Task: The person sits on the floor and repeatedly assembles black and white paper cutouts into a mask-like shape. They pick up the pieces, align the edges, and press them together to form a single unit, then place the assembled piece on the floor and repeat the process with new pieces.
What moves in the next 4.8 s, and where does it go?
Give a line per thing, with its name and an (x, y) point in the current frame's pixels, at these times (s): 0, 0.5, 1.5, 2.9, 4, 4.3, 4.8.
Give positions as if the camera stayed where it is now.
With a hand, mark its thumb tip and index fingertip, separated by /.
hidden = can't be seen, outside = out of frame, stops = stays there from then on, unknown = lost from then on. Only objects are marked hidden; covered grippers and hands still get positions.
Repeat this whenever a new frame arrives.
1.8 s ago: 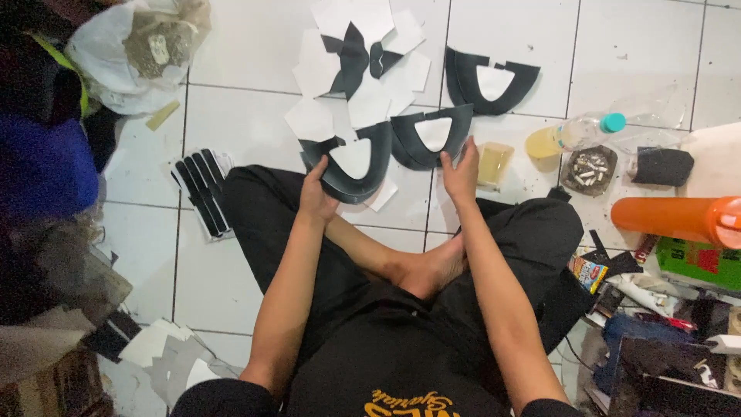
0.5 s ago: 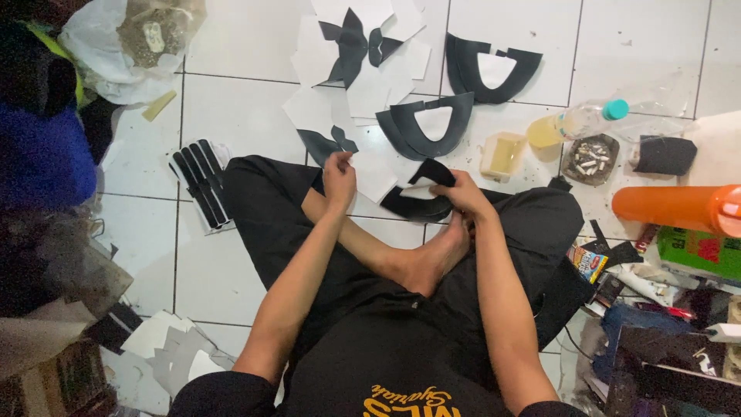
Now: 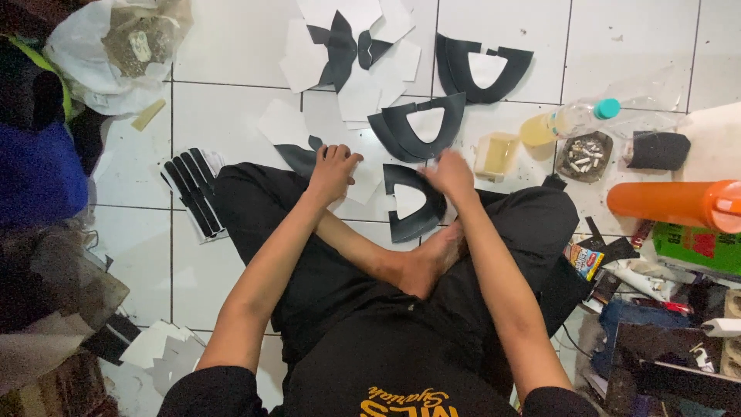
black U-shaped cutout with white center: (425, 125) (442, 109) (428, 186) (470, 163) (440, 171) stops
white winged cutout with black middle: (318, 156) (339, 155) (379, 252) (352, 174) (365, 188) stops
left hand: (350, 181)/(359, 160) (364, 149)/(353, 134) (397, 228)/(410, 234) (366, 163)/(362, 142) (404, 186)/(410, 185) stops
right hand: (422, 170)/(438, 163) (462, 116)/(472, 116) (443, 178)/(462, 157) (450, 182)/(465, 169) (422, 192)/(439, 179) stops

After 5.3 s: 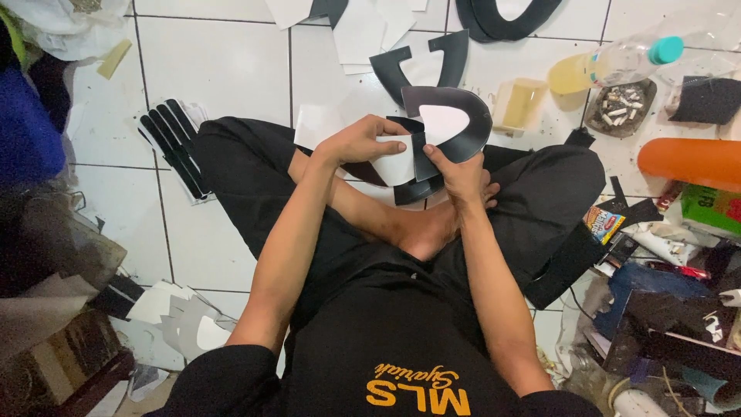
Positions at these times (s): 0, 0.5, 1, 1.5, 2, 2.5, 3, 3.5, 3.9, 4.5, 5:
black U-shaped cutout with white center: (447, 125) (449, 123) (445, 109) (441, 106) (446, 101) (441, 103) (445, 94) (437, 97) (441, 95) (439, 105) (423, 84)
left hand: (409, 145)/(414, 142) (411, 144)/(414, 141) (413, 118)/(415, 123) (412, 114)/(411, 123) (416, 118)/(410, 125) (417, 120)/(409, 123) (417, 118)/(411, 118) (420, 128)/(412, 121) (408, 110)/(412, 119) (419, 119)/(420, 118) (410, 114)/(404, 114)
right hand: (423, 150)/(444, 132) (422, 149)/(442, 133) (425, 130)/(443, 120) (421, 122)/(438, 110) (421, 130)/(439, 106) (422, 135)/(435, 129) (420, 138)/(435, 130) (418, 144)/(426, 137) (428, 144)/(435, 124) (429, 146)/(436, 137) (424, 143)/(428, 146)

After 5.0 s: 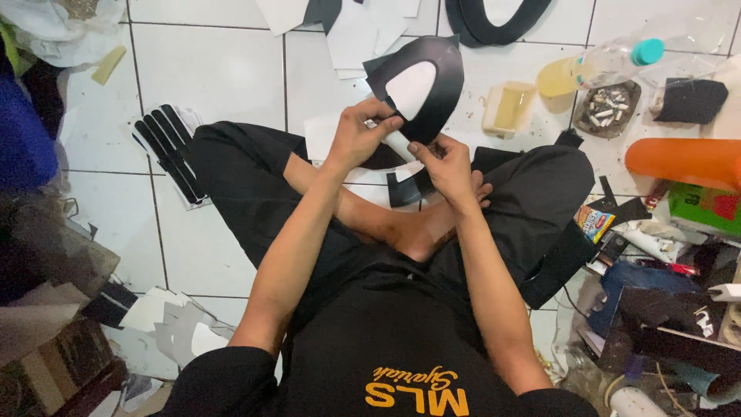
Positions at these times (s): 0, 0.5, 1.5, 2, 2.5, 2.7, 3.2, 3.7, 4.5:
black U-shaped cutout with white center: (416, 89) (434, 159) (395, 225) (422, 222) (435, 212) (429, 199) (416, 217) stops
white winged cutout with black middle: (361, 146) (337, 143) (349, 129) (376, 166) (403, 156) (406, 138) (409, 121) (419, 129) (421, 131)
left hand: (404, 118)/(398, 118) (404, 171)/(399, 168) (346, 118)/(358, 93) (379, 156)/(383, 166) (388, 151)/(391, 113) (394, 151)/(397, 136) (395, 149)/(404, 114) (401, 164)/(418, 129) (403, 163)/(423, 126)
right hand: (417, 146)/(422, 149) (520, 130)/(444, 117) (397, 230)/(398, 219) (425, 194)/(417, 171) (421, 180)/(427, 188) (429, 168)/(432, 175) (439, 184)/(444, 188) (439, 189)/(443, 198) (441, 185)/(445, 192)

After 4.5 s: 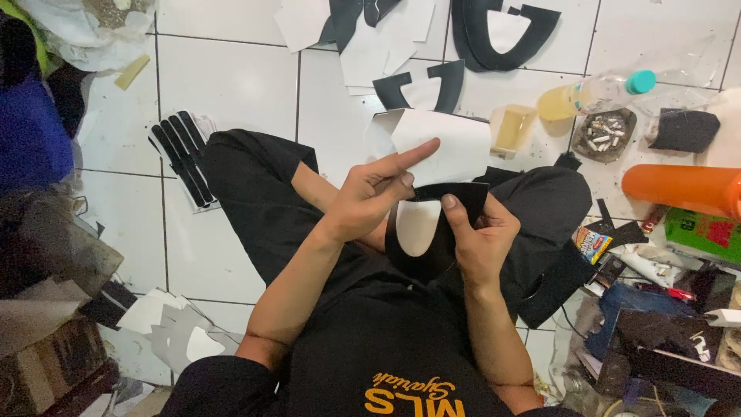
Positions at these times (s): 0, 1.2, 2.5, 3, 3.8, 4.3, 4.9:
black U-shaped cutout with white center: (423, 227) (407, 229) (394, 231) (391, 225) (400, 214) (409, 175) (412, 138)
white winged cutout with black middle: (431, 144) (424, 148) (428, 158) (433, 159) (435, 156) (442, 142) (438, 227)
left hand: (413, 171)/(434, 138) (404, 190)/(418, 149) (407, 199)/(426, 154) (415, 197)/(409, 190) (418, 178)/(412, 181) (413, 144)/(398, 145) (386, 180)/(399, 167)
right hand: (447, 196)/(450, 203) (449, 195)/(454, 197) (428, 192)/(437, 195) (428, 189)/(436, 170) (414, 188)/(429, 168) (427, 172)/(440, 164) (436, 176)/(489, 154)

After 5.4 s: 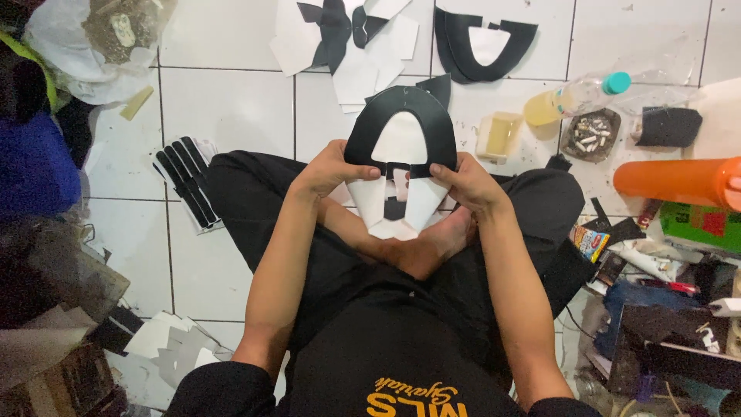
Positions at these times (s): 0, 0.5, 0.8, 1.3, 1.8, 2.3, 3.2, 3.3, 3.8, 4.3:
black U-shaped cutout with white center: (401, 133) (404, 131) (405, 131) (405, 133) (406, 132) (408, 131) (410, 104) stops
white winged cutout with black middle: (396, 206) (400, 203) (400, 203) (401, 202) (404, 204) (406, 204) (405, 169) stops
left hand: (387, 175)/(380, 161) (393, 165)/(385, 156) (395, 169)/(386, 156) (397, 169)/(383, 154) (397, 172)/(387, 165) (382, 163)/(377, 166) (368, 130)/(379, 145) (368, 126)/(380, 140) (399, 130)/(397, 129) (402, 124)/(399, 127)
right hand: (427, 165)/(419, 163) (417, 165)/(418, 158) (417, 164)/(417, 160) (413, 170)/(419, 160) (414, 164)/(422, 154) (417, 163)/(423, 154) (441, 126)/(439, 121) (441, 125)/(440, 121) (433, 126)/(435, 122) (435, 121)/(436, 119)

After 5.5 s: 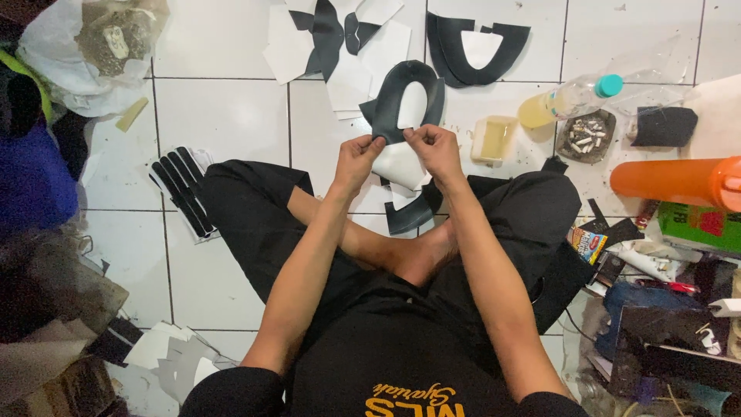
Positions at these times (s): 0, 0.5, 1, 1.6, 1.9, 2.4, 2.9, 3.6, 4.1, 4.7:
black U-shaped cutout with white center: (410, 102) (386, 168) (429, 100) (434, 14) outside outside stops
black U-shaped cutout with white center: (370, 111) (370, 111) (370, 111) (370, 111) (370, 111) (402, 119) (409, 104) (433, 111) (451, 120) (423, 174)
white winged cutout with black middle: (401, 168) (378, 129) (393, 86) outside outside outside stops
white winged cutout with black middle: (336, 39) (336, 39) (336, 39) (336, 39) (336, 39) (336, 39) (336, 39) (369, 53) (357, 47) (362, 59)
left hand: (383, 138)/(385, 144) (357, 133)/(366, 130) (330, 159)/(337, 157) (333, 159)/(341, 158) (337, 161)/(342, 159) (342, 163)/(348, 162) (391, 179)/(387, 152) (387, 111)/(397, 121) (353, 108)/(357, 111) (370, 144)/(369, 132)
right hand: (405, 129)/(409, 138) (396, 159)/(402, 151) (420, 75)/(421, 58) outside outside (433, 112)/(440, 100) (428, 115)/(437, 114) (446, 124)/(448, 118) (471, 143)/(474, 137) (461, 162)/(455, 150)

